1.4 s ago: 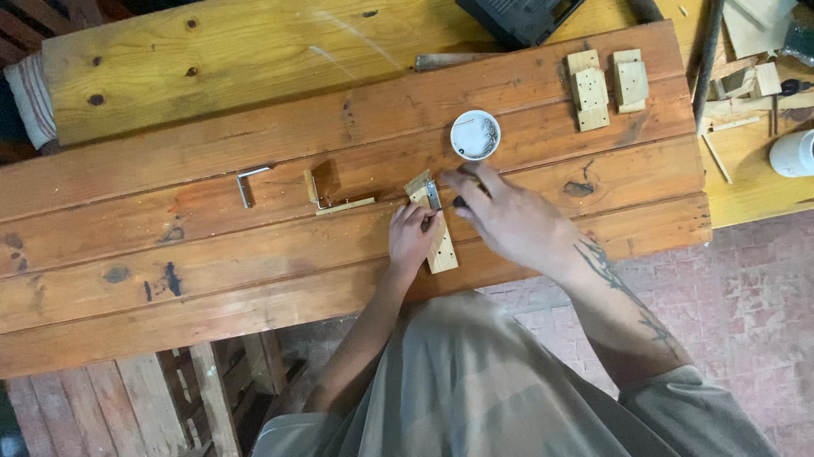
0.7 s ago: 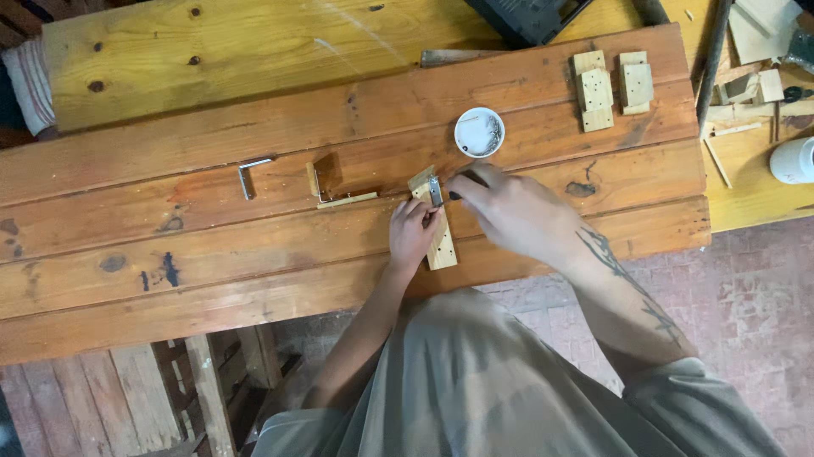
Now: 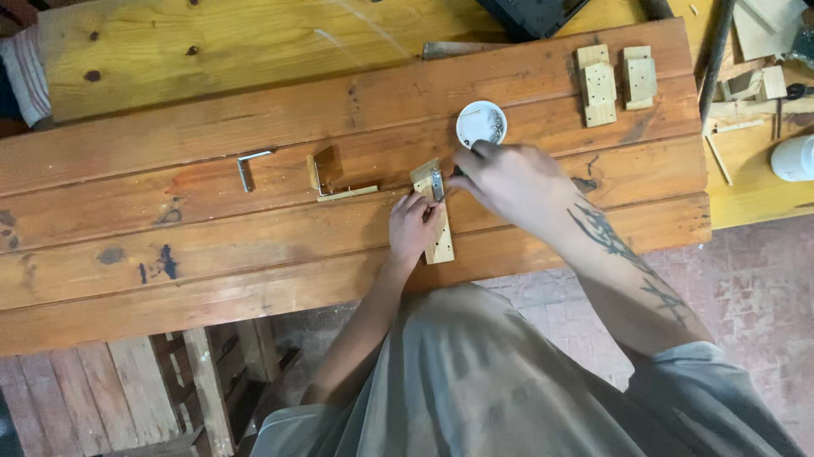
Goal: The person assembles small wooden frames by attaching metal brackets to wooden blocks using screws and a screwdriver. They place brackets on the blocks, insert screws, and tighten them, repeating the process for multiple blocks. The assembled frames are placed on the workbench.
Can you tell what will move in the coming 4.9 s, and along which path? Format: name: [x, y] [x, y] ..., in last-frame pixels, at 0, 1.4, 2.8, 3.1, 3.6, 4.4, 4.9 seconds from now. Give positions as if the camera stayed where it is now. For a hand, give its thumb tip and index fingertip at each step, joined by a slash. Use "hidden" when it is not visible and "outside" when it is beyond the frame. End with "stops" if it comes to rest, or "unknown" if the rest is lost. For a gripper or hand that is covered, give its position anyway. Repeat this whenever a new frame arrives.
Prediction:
screwdriver with black and green handle: [468, 160] [463, 171] [520, 213] [520, 213] [520, 213] [520, 213] [497, 207]
left hand: [440, 205]/[435, 208] [437, 206]/[433, 211] [434, 192]/[425, 180] [441, 193]/[430, 178] [440, 196]/[434, 177] [436, 190]/[438, 181] [438, 188]/[437, 184]
right hand: [460, 183]/[460, 170] [436, 180]/[461, 195] [501, 109]/[495, 112] [482, 152]/[481, 144] [448, 185]/[448, 173] [439, 184]/[455, 165] [511, 240]/[518, 221]

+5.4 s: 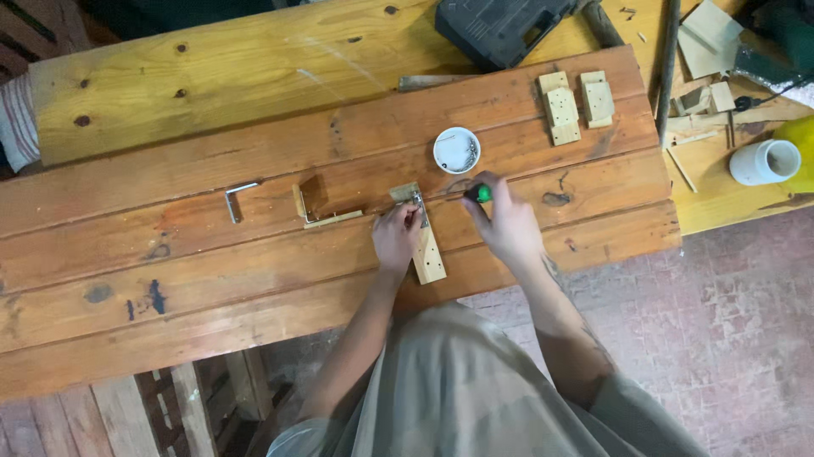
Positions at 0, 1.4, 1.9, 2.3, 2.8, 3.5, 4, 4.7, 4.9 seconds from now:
screwdriver with black and green handle: [467, 194] [434, 194] [423, 184] [424, 181] [435, 181] [417, 184] [424, 193] [415, 198] [421, 201]
right hand: [467, 203]/[480, 182] [437, 201]/[455, 191] [440, 188]/[430, 160] [410, 182]/[434, 168] [424, 183]/[453, 176] [418, 196]/[430, 173] [421, 203]/[434, 181] [425, 210]/[416, 200] [422, 210]/[437, 202]

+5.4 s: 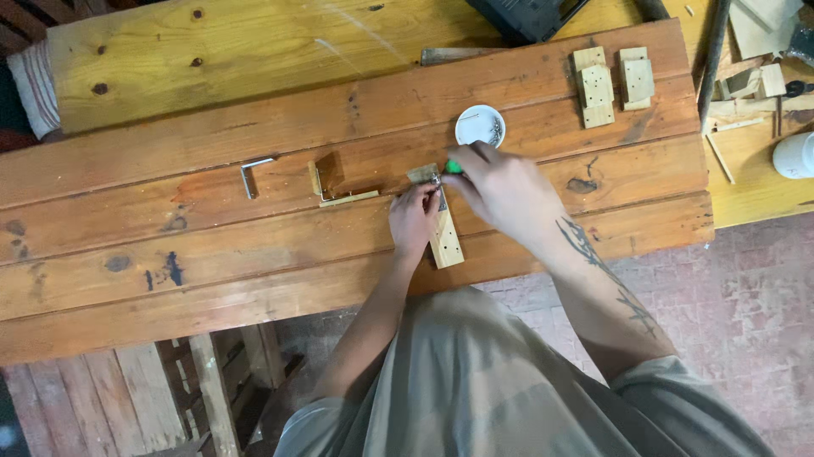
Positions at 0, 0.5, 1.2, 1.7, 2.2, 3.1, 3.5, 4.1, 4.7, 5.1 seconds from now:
screwdriver with black and green handle: [452, 168] [459, 170] [468, 154] [532, 192] [506, 189] [529, 200] stops
L-shaped wooden assembly with metal bracket: [441, 217] [440, 218] [442, 218] [439, 218] [437, 216] [431, 212] [429, 218] [299, 131] [293, 117] [294, 118]
left hand: [437, 192]/[434, 188] [437, 192]/[434, 188] [439, 191]/[436, 187] [437, 194]/[435, 187] [445, 247]/[423, 221] [430, 270]/[416, 238] [429, 282]/[413, 260] [327, 223]/[309, 196] [306, 186]/[294, 155] [302, 189]/[296, 158]
right hand: [452, 178]/[458, 162] [459, 177]/[468, 170] [449, 172]/[461, 165] [553, 186]/[561, 188] [517, 206]/[530, 194] [465, 187]/[464, 173] [464, 199]/[468, 195] [331, 97]/[332, 89] [319, 86]/[317, 80] [318, 86]/[315, 79]

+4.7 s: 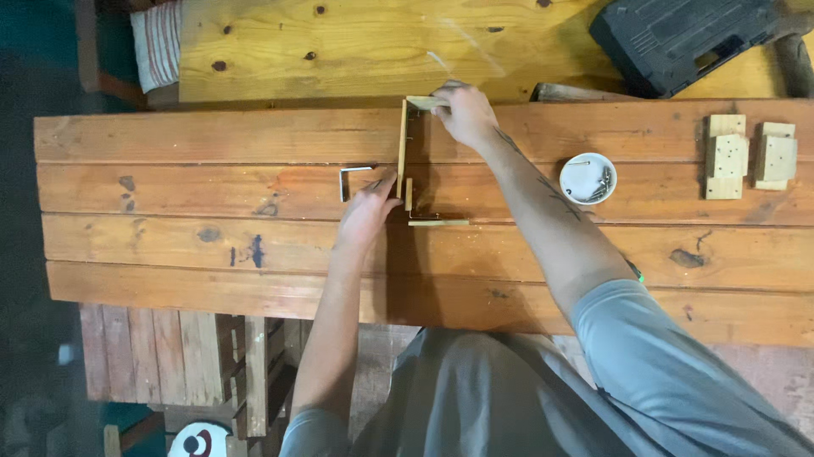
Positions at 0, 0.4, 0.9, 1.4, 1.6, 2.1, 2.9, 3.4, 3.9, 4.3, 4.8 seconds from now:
left hand: [400, 204]/[397, 173] [396, 206]/[398, 175] [399, 212]/[398, 183] [401, 215]/[397, 187] [401, 215]/[397, 189] [397, 213]/[395, 196] [397, 212]/[396, 199] [393, 209]/[394, 198] [397, 211]/[395, 200] [398, 213]/[395, 200] [395, 224]/[396, 223]
right hand: [433, 108]/[432, 102] [433, 108]/[431, 101] [435, 116]/[433, 106] [435, 119]/[433, 107] [435, 119]/[433, 108] [437, 119]/[435, 107] [437, 119]/[434, 108] [434, 118]/[432, 108] [433, 120]/[432, 110] [431, 124]/[428, 103] [536, 172]/[548, 158]

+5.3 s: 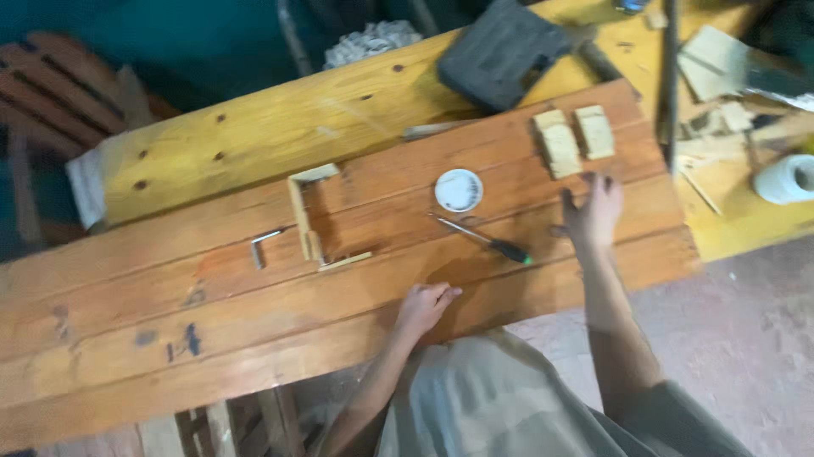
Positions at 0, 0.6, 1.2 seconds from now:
small wooden block with drilled holes: [560, 143] [539, 146] [427, 268]
left hand: [454, 290]/[448, 300] [460, 271]/[458, 267] [413, 286]/[410, 264]
right hand: [566, 191]/[583, 177] [534, 172]/[548, 169] [440, 276]/[435, 262]

